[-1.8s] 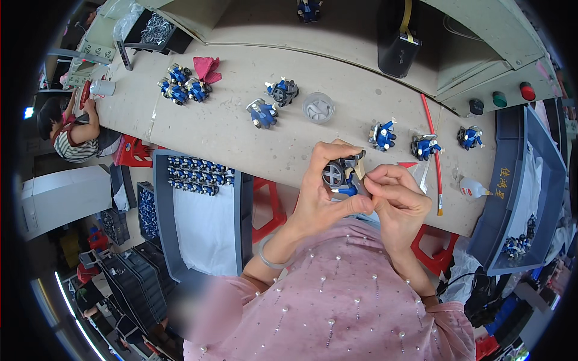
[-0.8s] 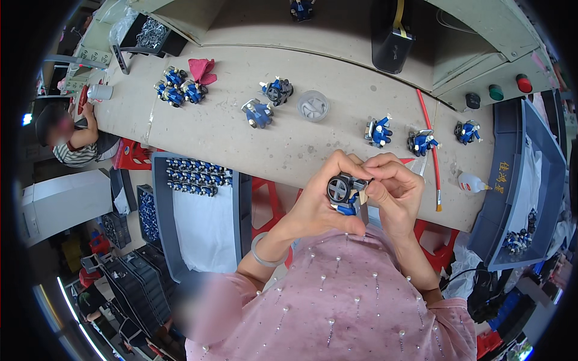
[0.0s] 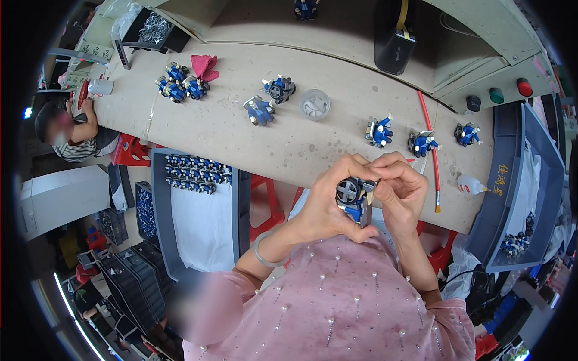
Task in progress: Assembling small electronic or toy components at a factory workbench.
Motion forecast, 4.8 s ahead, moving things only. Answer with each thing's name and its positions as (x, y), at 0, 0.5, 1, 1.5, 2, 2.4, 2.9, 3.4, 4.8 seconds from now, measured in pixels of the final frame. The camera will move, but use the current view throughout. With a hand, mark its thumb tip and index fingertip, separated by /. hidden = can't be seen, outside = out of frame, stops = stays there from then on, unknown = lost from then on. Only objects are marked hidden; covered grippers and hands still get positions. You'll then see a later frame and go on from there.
blue wheelchair toy figure with grey back: (355, 199) (352, 198) (353, 195) (339, 195) (302, 170) (298, 172) (313, 172) (322, 169) (345, 174)
blue wheelchair toy figure: (423, 143) (423, 143) (423, 143) (423, 143) (423, 143) (423, 143) (423, 143) (423, 143) (410, 135)
left hand: (377, 233)/(371, 179) (375, 237)/(371, 179) (378, 233)/(371, 175) (362, 237)/(355, 171) (321, 212)/(305, 147) (313, 207)/(300, 147) (324, 207)/(316, 147) (331, 203)/(322, 146) (315, 192)/(357, 150)
right hand: (373, 188)/(374, 171) (373, 189)/(375, 171) (373, 186)/(374, 168) (388, 163)/(388, 148) (367, 142)/(393, 114) (384, 145)/(387, 113) (403, 157)/(380, 121) (374, 152)/(400, 124) (413, 144)/(416, 124)

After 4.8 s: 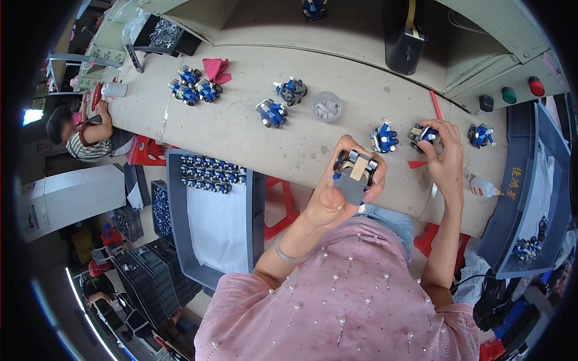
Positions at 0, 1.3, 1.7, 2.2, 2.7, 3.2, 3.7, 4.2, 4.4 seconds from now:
blue wheelchair toy figure with grey back: (353, 177) (353, 175) (352, 176) (364, 161) (397, 163) (405, 175) (402, 173) (398, 164) (387, 155)
left hand: (322, 195)/(367, 152) (385, 207)/(362, 152) (391, 205)/(356, 153) (390, 173)/(364, 143) (366, 160)/(380, 157) (392, 187)/(388, 147) (398, 196)/(392, 150) (406, 200)/(387, 141) (402, 195)/(373, 127)
right hand: (425, 144)/(429, 124) (396, 173)/(409, 140) (380, 191)/(389, 158) (386, 182)/(394, 162) (427, 149)/(419, 134) (423, 149)/(404, 140) (422, 149)/(402, 139) (418, 140)/(398, 130) (410, 128)/(391, 121)

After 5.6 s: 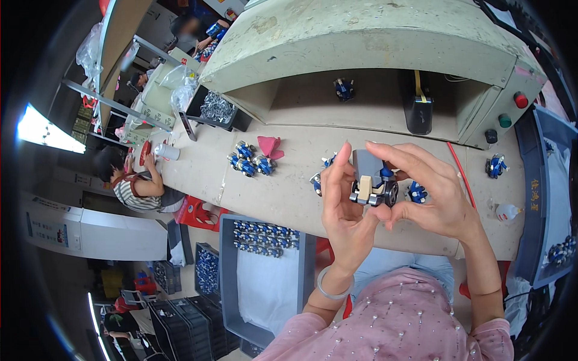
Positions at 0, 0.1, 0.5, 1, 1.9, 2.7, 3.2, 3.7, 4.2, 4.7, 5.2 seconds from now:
blue wheelchair toy figure with grey back: (372, 180) (373, 179) (383, 183) (391, 190) (395, 179) (393, 177) (389, 184) (394, 184) (394, 186) (395, 183) (404, 187)
left hand: (390, 205)/(345, 152) (397, 209)/(345, 149) (391, 208)/(353, 150) (400, 217)/(360, 155) (397, 216)/(388, 197) (384, 211)/(379, 194) (393, 217)/(384, 205) (402, 206)/(407, 202) (406, 206)/(398, 197) (415, 212)/(370, 183) (414, 213)/(385, 183)
right hand: (387, 220)/(374, 144) (391, 215)/(379, 144) (403, 208)/(393, 150) (404, 215)/(403, 155) (410, 207)/(410, 149) (406, 205)/(407, 147) (409, 209)/(403, 159) (414, 203)/(408, 155) (413, 203)/(407, 156) (416, 201)/(408, 152) (421, 173)/(415, 157)

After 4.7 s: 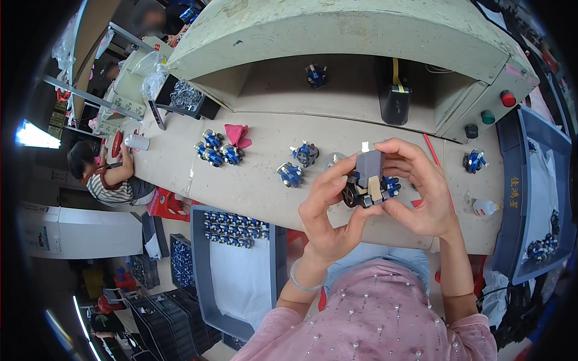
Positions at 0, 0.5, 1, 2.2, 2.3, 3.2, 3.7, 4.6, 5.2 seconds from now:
blue wheelchair toy figure with grey back: (366, 179) (375, 183) (378, 184) (378, 185) (378, 186) (378, 187) (377, 187) stops
left hand: (387, 209)/(338, 179) (387, 209)/(355, 179) (389, 210)/(366, 175) (388, 211)/(359, 172) (386, 210)/(356, 170) (383, 212)/(357, 170) (385, 213)/(357, 170) (383, 209)/(354, 166) (379, 206)/(350, 163)
right hand: (389, 198)/(382, 146) (395, 168)/(389, 150) unknown

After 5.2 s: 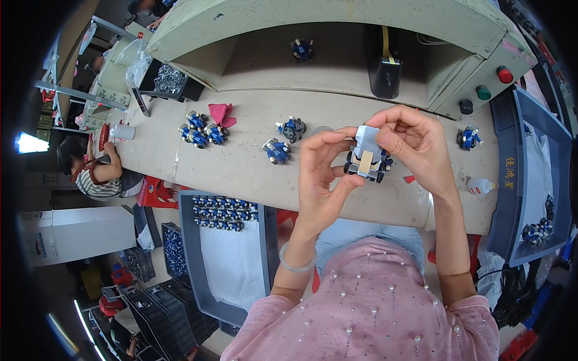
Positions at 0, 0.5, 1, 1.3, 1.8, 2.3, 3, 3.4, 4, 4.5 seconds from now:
blue wheelchair toy figure with grey back: (366, 155) (367, 156) (366, 157) (367, 156) (365, 157) (364, 154) (368, 152) (354, 138) (360, 138) (352, 140)
left hand: (371, 179)/(339, 133) (372, 181)/(340, 134) (372, 182)/(339, 135) (373, 180)/(340, 134) (372, 181)/(337, 135) (375, 179)/(347, 141) (380, 177)/(341, 138) (334, 149)/(320, 121) (359, 162)/(336, 124) (355, 167)/(331, 129)

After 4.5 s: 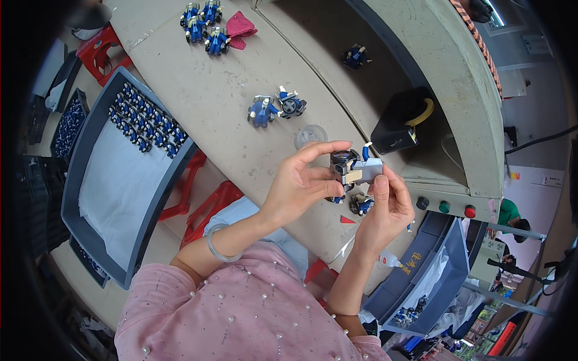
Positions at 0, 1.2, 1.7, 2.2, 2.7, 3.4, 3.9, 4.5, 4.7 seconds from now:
blue wheelchair toy figure with grey back: (355, 168) (359, 176) (363, 180) (359, 179) (358, 180) (349, 181) (346, 204) (350, 213) (350, 215)
left hand: (345, 192)/(347, 145) (347, 178)/(358, 172) (342, 179)/(348, 160) (351, 196)/(341, 166) (350, 194)/(339, 164) (337, 182)/(350, 152) (336, 243)/(354, 177) (343, 255)/(358, 188) (344, 259)/(358, 191)
right hand: (378, 178)/(382, 167) (383, 178)/(387, 161) (351, 197)/(384, 157) (358, 198)/(381, 158) (355, 195)/(377, 159) (362, 207)/(370, 173) (331, 236)/(364, 177) (336, 243)/(362, 192) (338, 245)/(363, 194)

